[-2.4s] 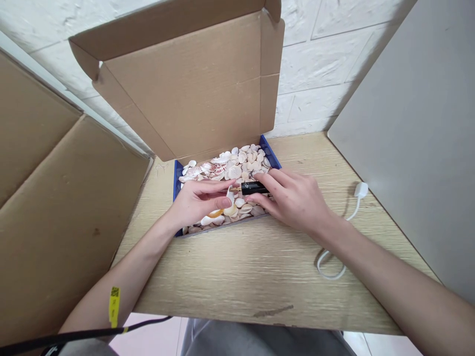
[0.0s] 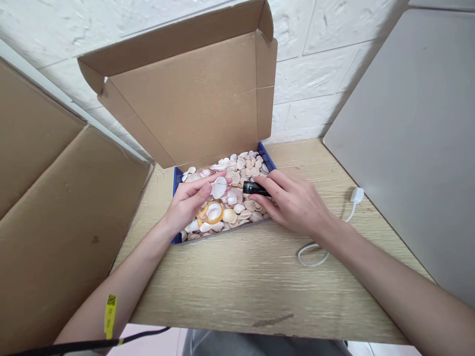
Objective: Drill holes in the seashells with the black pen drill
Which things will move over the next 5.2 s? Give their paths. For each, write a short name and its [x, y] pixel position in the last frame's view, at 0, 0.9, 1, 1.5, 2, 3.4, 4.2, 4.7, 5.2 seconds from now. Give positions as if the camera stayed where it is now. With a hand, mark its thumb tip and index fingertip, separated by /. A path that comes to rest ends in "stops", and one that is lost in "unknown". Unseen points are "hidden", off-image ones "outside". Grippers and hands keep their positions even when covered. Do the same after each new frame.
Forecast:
black pen drill with white cord: [257, 189] [262, 183] [263, 183] [261, 188] [257, 189] [250, 195] [250, 197] [250, 199] [258, 190]
white seashell: [219, 187] [226, 196] [227, 197] [225, 192] [228, 200] [223, 192] [225, 192] [226, 197] [218, 187]
left hand: [214, 186]/[225, 175] [226, 199]/[232, 182] [229, 202]/[234, 183] [228, 196]/[231, 178] [230, 200]/[233, 187] [228, 201]/[228, 177] [226, 201]/[231, 178] [232, 210]/[235, 182] [220, 192]/[225, 171]
right hand: [253, 197]/[256, 184] [266, 187]/[259, 172] [264, 189]/[263, 175] [256, 195]/[262, 184] [264, 193]/[256, 184] [248, 204]/[247, 184] [249, 204]/[246, 187] [248, 207]/[246, 189] [254, 198]/[256, 182]

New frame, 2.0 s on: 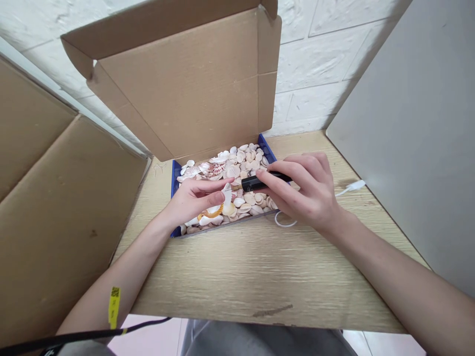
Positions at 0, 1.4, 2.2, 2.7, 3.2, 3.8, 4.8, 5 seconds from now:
black pen drill with white cord: [258, 182] [250, 188] [250, 190] [250, 192] [258, 183] stops
white seashell: [227, 194] [222, 185] [224, 185] [225, 190] [217, 180] [220, 184] [222, 189] [223, 189]
left hand: [229, 193]/[233, 180] [227, 194]/[227, 170] [225, 194]/[230, 170] [231, 203]/[235, 175] [218, 185]/[224, 164] [218, 189]/[229, 174] [227, 195]/[233, 175] [227, 195]/[233, 176]
right hand: [264, 186]/[257, 177] [247, 198]/[246, 177] [249, 197]/[246, 181] [248, 200]/[246, 182] [254, 192]/[256, 175] [254, 193]/[256, 174] [253, 195]/[256, 172] [261, 184]/[261, 175]

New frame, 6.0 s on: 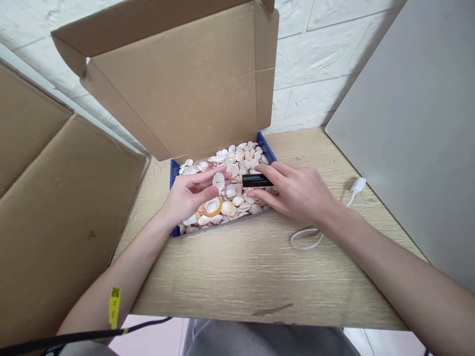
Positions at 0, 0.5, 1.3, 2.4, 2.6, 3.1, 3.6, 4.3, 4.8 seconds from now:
black pen drill with white cord: [258, 180] [256, 179] [255, 184] [251, 189] [251, 192] [250, 190] [254, 188] [259, 180] [259, 180]
white seashell: [219, 182] [223, 189] [223, 186] [224, 190] [225, 190] [225, 187] [220, 183] [214, 176] [216, 178]
left hand: [223, 189]/[226, 169] [227, 196]/[234, 177] [228, 192]/[231, 172] [231, 206]/[236, 180] [231, 204]/[234, 179] [231, 200]/[233, 174] [228, 195]/[229, 171] [219, 183]/[223, 162] [219, 184]/[224, 164]
right hand: [251, 192]/[257, 172] [262, 184]/[257, 171] [255, 190]/[257, 176] [247, 199]/[256, 186] [246, 201]/[245, 185] [246, 200]/[245, 184] [249, 195]/[254, 184] [254, 188]/[259, 176] [254, 190]/[259, 176]

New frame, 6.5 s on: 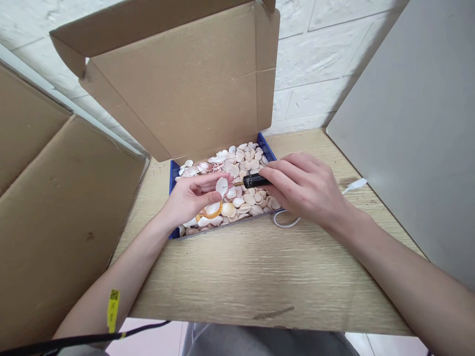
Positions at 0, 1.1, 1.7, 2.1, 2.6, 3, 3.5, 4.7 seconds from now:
black pen drill with white cord: [259, 180] [258, 181] [261, 183] [260, 179] [261, 174] [261, 175] [257, 182] [253, 190]
left hand: [229, 194]/[232, 177] [233, 202]/[238, 184] [231, 199]/[233, 176] [227, 194]/[230, 173] [229, 196]/[231, 170] [228, 199]/[229, 170] [231, 205]/[235, 178] [231, 198]/[235, 178]
right hand: [267, 181]/[258, 178] [265, 184]/[258, 177] [258, 190]/[264, 179] [257, 188]/[264, 178] [262, 183]/[263, 169] [260, 185]/[260, 170] [258, 190]/[256, 175] [249, 200]/[251, 182]

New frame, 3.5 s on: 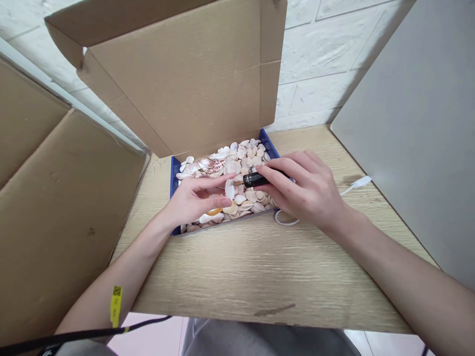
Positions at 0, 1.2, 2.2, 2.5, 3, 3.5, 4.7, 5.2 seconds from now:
white seashell: [229, 189] [227, 185] [222, 181] [217, 174] [218, 178] [220, 182] [220, 184] [223, 186]
left hand: [232, 202]/[236, 175] [232, 195]/[236, 175] [225, 187]/[229, 168] [218, 178]/[224, 160] [216, 180]/[226, 167] [217, 183]/[227, 170] [218, 185]/[227, 174] [223, 188]/[232, 177]
right hand: [260, 186]/[258, 171] [251, 197]/[254, 179] [251, 193]/[253, 177] [257, 187]/[256, 169] [256, 188]/[255, 169] [259, 181]/[256, 162] stops

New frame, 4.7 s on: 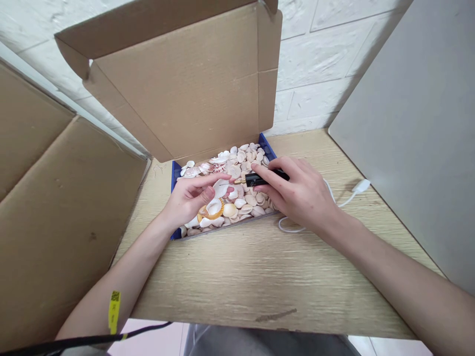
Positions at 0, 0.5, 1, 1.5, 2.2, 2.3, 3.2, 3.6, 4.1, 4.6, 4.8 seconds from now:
black pen drill with white cord: [260, 179] [262, 179] [260, 179] [261, 182] [259, 181] [259, 182] [254, 190] [254, 189] [251, 191] [256, 190] [260, 187]
white seashell: [220, 188] [223, 190] [224, 189] [224, 188] [224, 190] [224, 192] [224, 199] [225, 198] [224, 191] [222, 187] [222, 185]
left hand: [219, 189]/[227, 178] [223, 192]/[232, 181] [226, 189]/[234, 178] [227, 192]/[234, 178] [226, 190]/[233, 181] [226, 190]/[234, 181] [221, 191]/[236, 188] [228, 206]/[236, 185] [230, 202]/[233, 178] [229, 196]/[230, 173] [226, 195]/[229, 173]
right hand: [258, 186]/[255, 167] [258, 186]/[259, 167] [262, 186]/[261, 176] [257, 187]/[260, 175] [263, 188]/[260, 173] [267, 187]/[259, 178] [263, 195]/[253, 188] [265, 193]/[256, 188] [247, 203]/[253, 184] [251, 199]/[257, 186] [260, 188]/[259, 180]

